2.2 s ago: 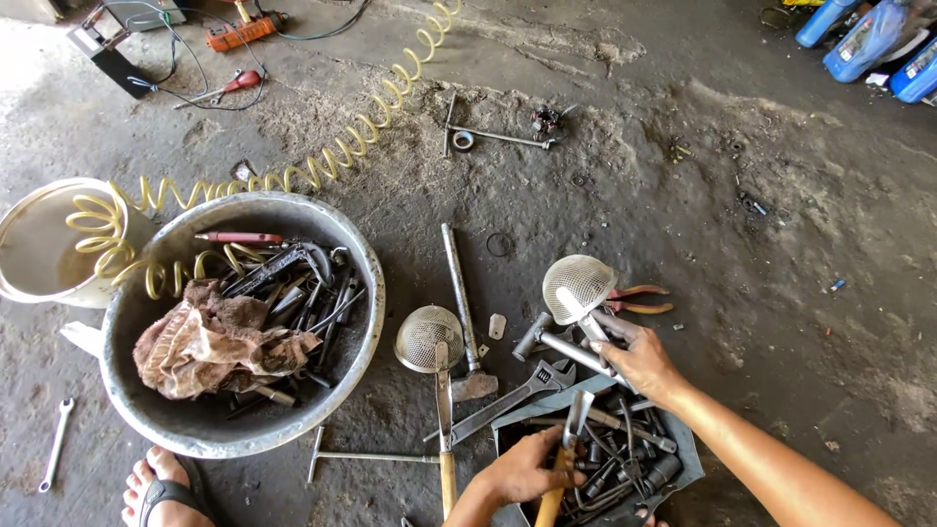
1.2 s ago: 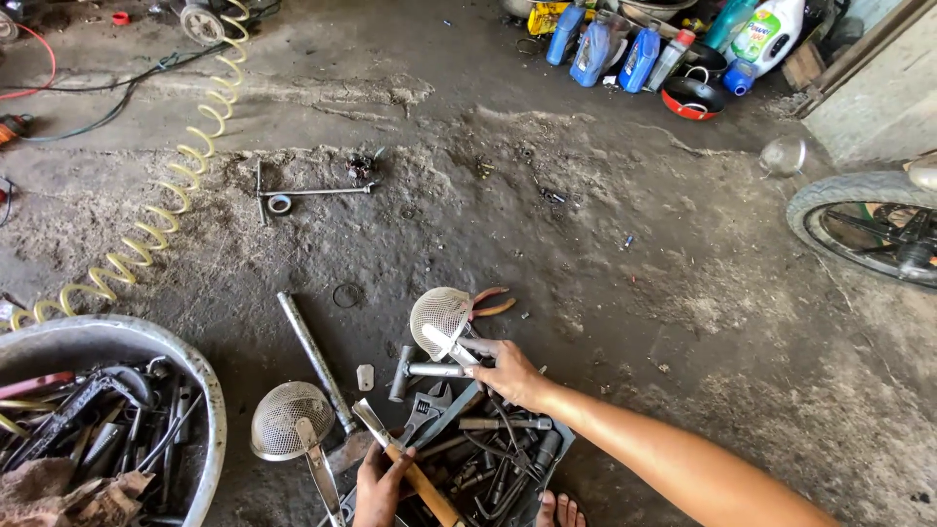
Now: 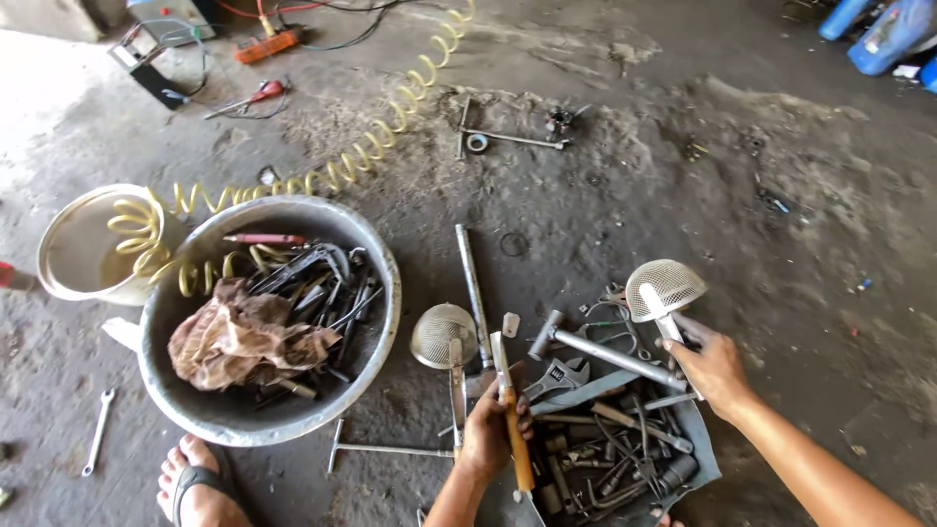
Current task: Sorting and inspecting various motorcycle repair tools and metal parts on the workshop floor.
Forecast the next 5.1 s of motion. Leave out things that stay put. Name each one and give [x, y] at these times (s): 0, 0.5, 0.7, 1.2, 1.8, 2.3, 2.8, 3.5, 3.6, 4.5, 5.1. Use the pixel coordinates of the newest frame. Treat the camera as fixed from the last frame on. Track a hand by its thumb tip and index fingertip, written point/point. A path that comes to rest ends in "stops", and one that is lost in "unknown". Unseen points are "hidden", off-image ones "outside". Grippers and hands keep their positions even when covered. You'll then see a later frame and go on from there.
mesh strainer with short metal stem: [663, 303] [614, 286] [612, 264] [609, 275] [625, 267] [632, 260] [634, 264] [623, 310] [612, 322] [592, 344] [599, 337]
loose wooden handle with metal shank: [512, 417] [531, 412] [537, 413] [550, 418] [560, 416] [571, 416] [574, 422] [558, 420] [553, 415] [549, 418] [543, 419]
left hand: [502, 404]/[521, 365] [527, 412]/[541, 358] [535, 414]/[545, 352] [532, 402]/[565, 357] [552, 408]/[565, 359] [582, 423]/[574, 363] [590, 433]/[588, 375] [595, 425]/[580, 375] [581, 412]/[567, 364] [529, 378]/[549, 352] [530, 396]/[548, 350]
right hand: [663, 343]/[671, 315] [622, 332]/[626, 295] [616, 315]/[623, 272] [606, 328]/[599, 315] [607, 325]/[608, 309] [602, 323]/[610, 297] [604, 320]/[609, 301] [593, 365]/[599, 338] [595, 382]/[598, 371] [560, 407]/[569, 379] [610, 367]/[585, 373]

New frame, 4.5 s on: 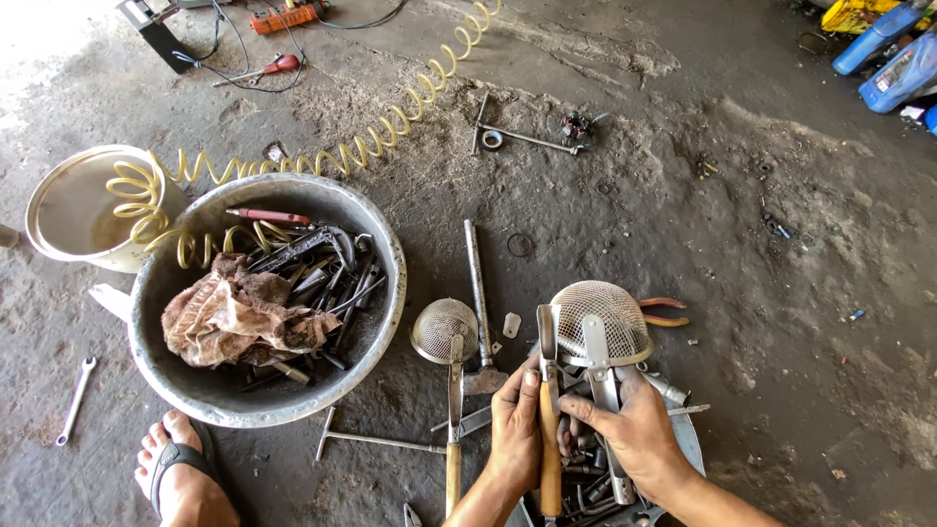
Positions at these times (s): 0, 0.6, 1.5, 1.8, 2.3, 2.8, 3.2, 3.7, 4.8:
mesh strainer with short metal stem: [599, 343] [606, 336] [672, 511] [646, 482] [646, 475] [657, 471] [662, 466] [657, 481] [650, 471]
loose wooden handle with metal shank: [549, 413] [545, 413] [521, 507] outside [542, 525] [555, 525] outside outside [553, 508]
left hand: [532, 372]/[551, 348] [535, 390]/[554, 346] [515, 491]/[555, 427] [515, 518]/[563, 445] [528, 491]/[575, 441] [547, 502]/[578, 432] outside/[574, 434] outside/[573, 437] [542, 477]/[571, 451]
right hand: [563, 402]/[572, 376] [616, 367]/[588, 371] outside outside/[611, 509] outside/[587, 508] [584, 524]/[609, 494] outside/[617, 496] outside/[603, 509] outside/[603, 501]

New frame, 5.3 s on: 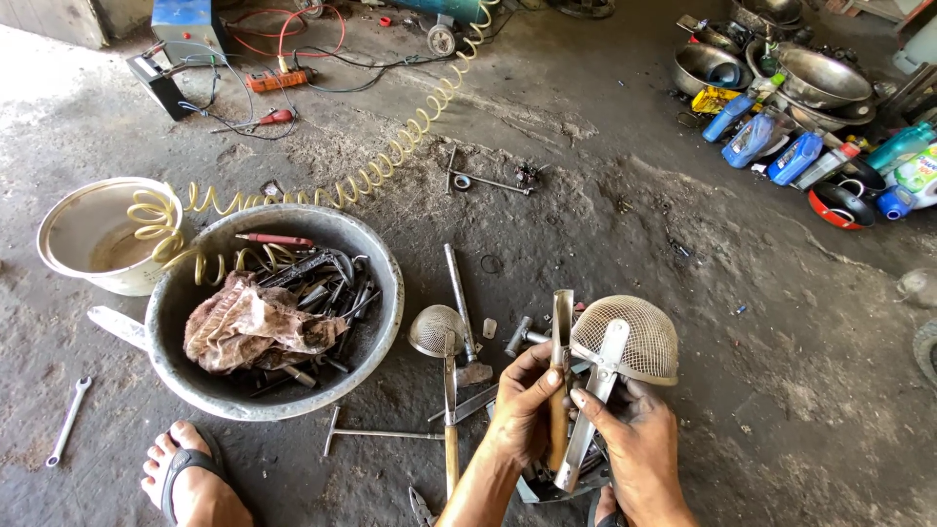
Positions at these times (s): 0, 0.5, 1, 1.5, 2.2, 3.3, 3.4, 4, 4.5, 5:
mesh strainer with short metal stem: [619, 356] [624, 353] [631, 354] [628, 355] [610, 352] [619, 345] [621, 345] [630, 343] [658, 321] [662, 330]
loose wooden handle with metal shank: [559, 382] [563, 385] [564, 388] [566, 390] [563, 388] [560, 386] [561, 386] [560, 383] [582, 382] [571, 409]
left hand: [558, 372]/[561, 347] [567, 379]/[565, 360] [569, 378]/[569, 363] [559, 369]/[570, 361] [565, 370]/[579, 353] [561, 366]/[576, 351] [562, 363]/[578, 350] [556, 363]/[567, 339] [578, 403]/[587, 367] [599, 414]/[587, 381]
right hand: [579, 398]/[589, 374] [579, 399]/[594, 379] [581, 399]/[601, 378] [576, 398]/[600, 373] [588, 394]/[588, 383] [582, 392]/[592, 368] [585, 391]/[593, 370] [595, 385]/[597, 373] [631, 379]/[635, 347] [624, 366]/[622, 342]

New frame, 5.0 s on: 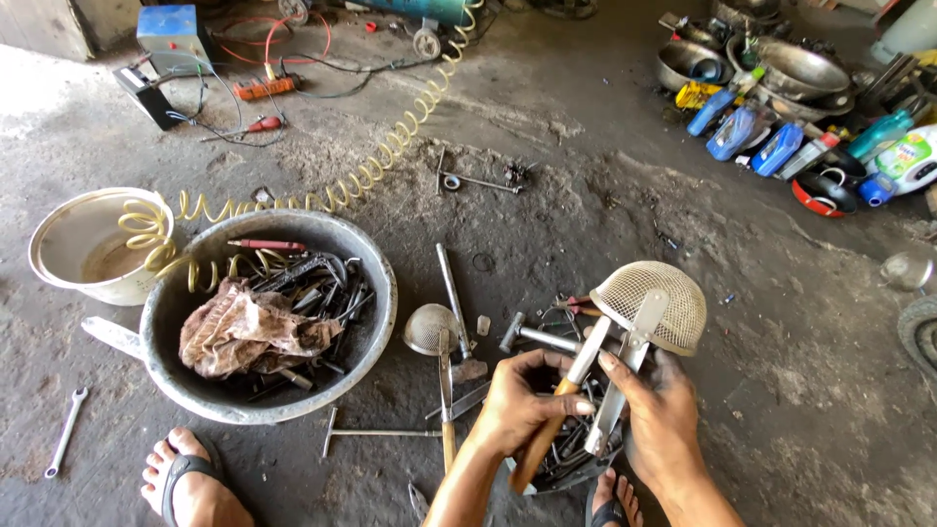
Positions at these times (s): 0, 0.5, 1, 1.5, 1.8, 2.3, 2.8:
mesh strainer with short metal stem: [646, 321] [644, 331] [664, 323] [645, 337] [640, 337] [643, 355] [626, 359]
loose wooden handle with metal shank: [561, 403] [569, 405] [602, 393] [611, 403] [605, 419] [604, 435] [593, 437]
left hand: [588, 406]/[576, 375] [578, 381]/[575, 378] [588, 394]/[608, 432] [616, 430]/[598, 437] [620, 446]/[601, 442] [459, 420]/[439, 424] [458, 437]/[442, 429]
right hand: [610, 358]/[607, 334] [625, 347]/[616, 327] [644, 341]/[638, 316] [638, 333]/[627, 337] [628, 336]/[627, 343] [620, 347]/[613, 352] [601, 355]/[597, 373]

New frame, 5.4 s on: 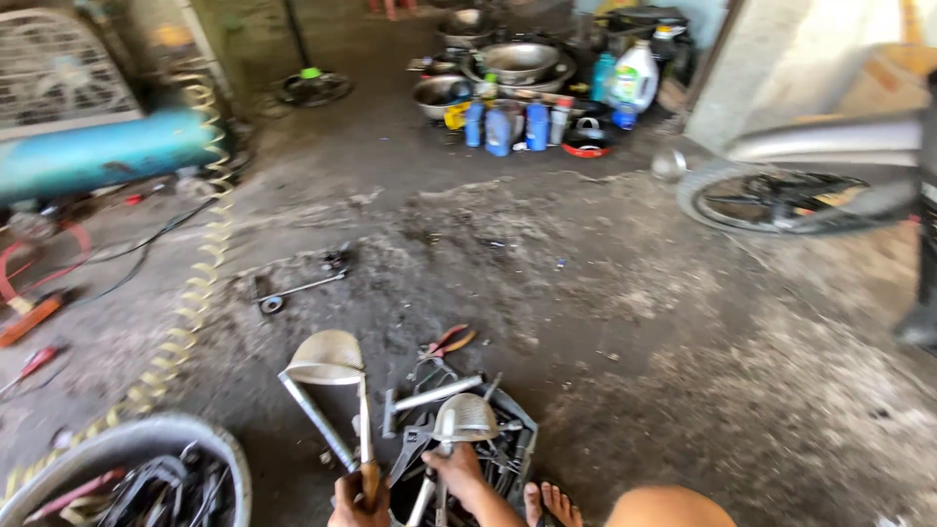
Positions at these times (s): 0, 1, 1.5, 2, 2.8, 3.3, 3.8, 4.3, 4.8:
mesh strainer with short metal stem: [461, 427] hidden hidden hidden [412, 435] stops
loose wooden handle with metal shank: [423, 498] hidden hidden [366, 524] stops
mesh strainer with long wooden handle: [362, 414] hidden hidden [211, 471] [450, 324] [499, 338] [371, 352] [298, 415] [317, 440]

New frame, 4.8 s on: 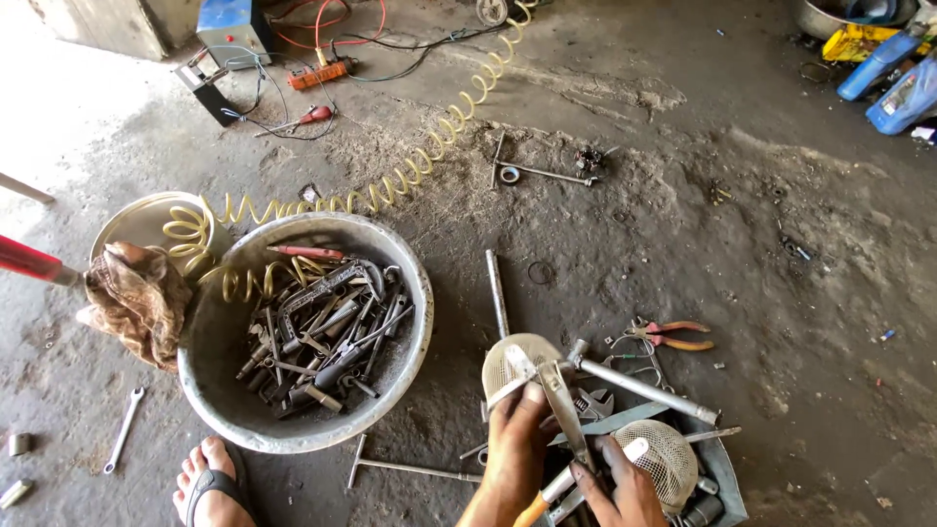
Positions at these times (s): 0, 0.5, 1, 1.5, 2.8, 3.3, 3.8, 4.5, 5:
mesh strainer with short metal stem: [649, 461] [649, 461] [649, 461] [649, 461] [641, 366] [632, 351] [610, 367] [583, 387] [602, 383]
loose wooden handle with metal shank: [543, 498] [543, 498] [543, 498] [543, 498] [561, 466] [569, 457] [542, 486] stops
mesh strainer with long wooden handle: [558, 404] [553, 416] [557, 417] [498, 412] [438, 486] stops
left hand: [537, 392]/[539, 377] [497, 394]/[532, 374] [511, 403]/[525, 385] [485, 370]/[495, 365] [581, 456]/[581, 441] [582, 453]/[596, 448] [582, 448]/[572, 423] [536, 398]/[528, 355] [563, 413]/[543, 357]
right hand: [580, 470]/[593, 435] [570, 489]/[580, 455] [574, 485]/[580, 452] [541, 507]/[542, 484] [607, 419]/[594, 410] [621, 406]/[595, 401] [615, 421]/[590, 425] [603, 437]/[593, 446] [617, 424]/[606, 427]

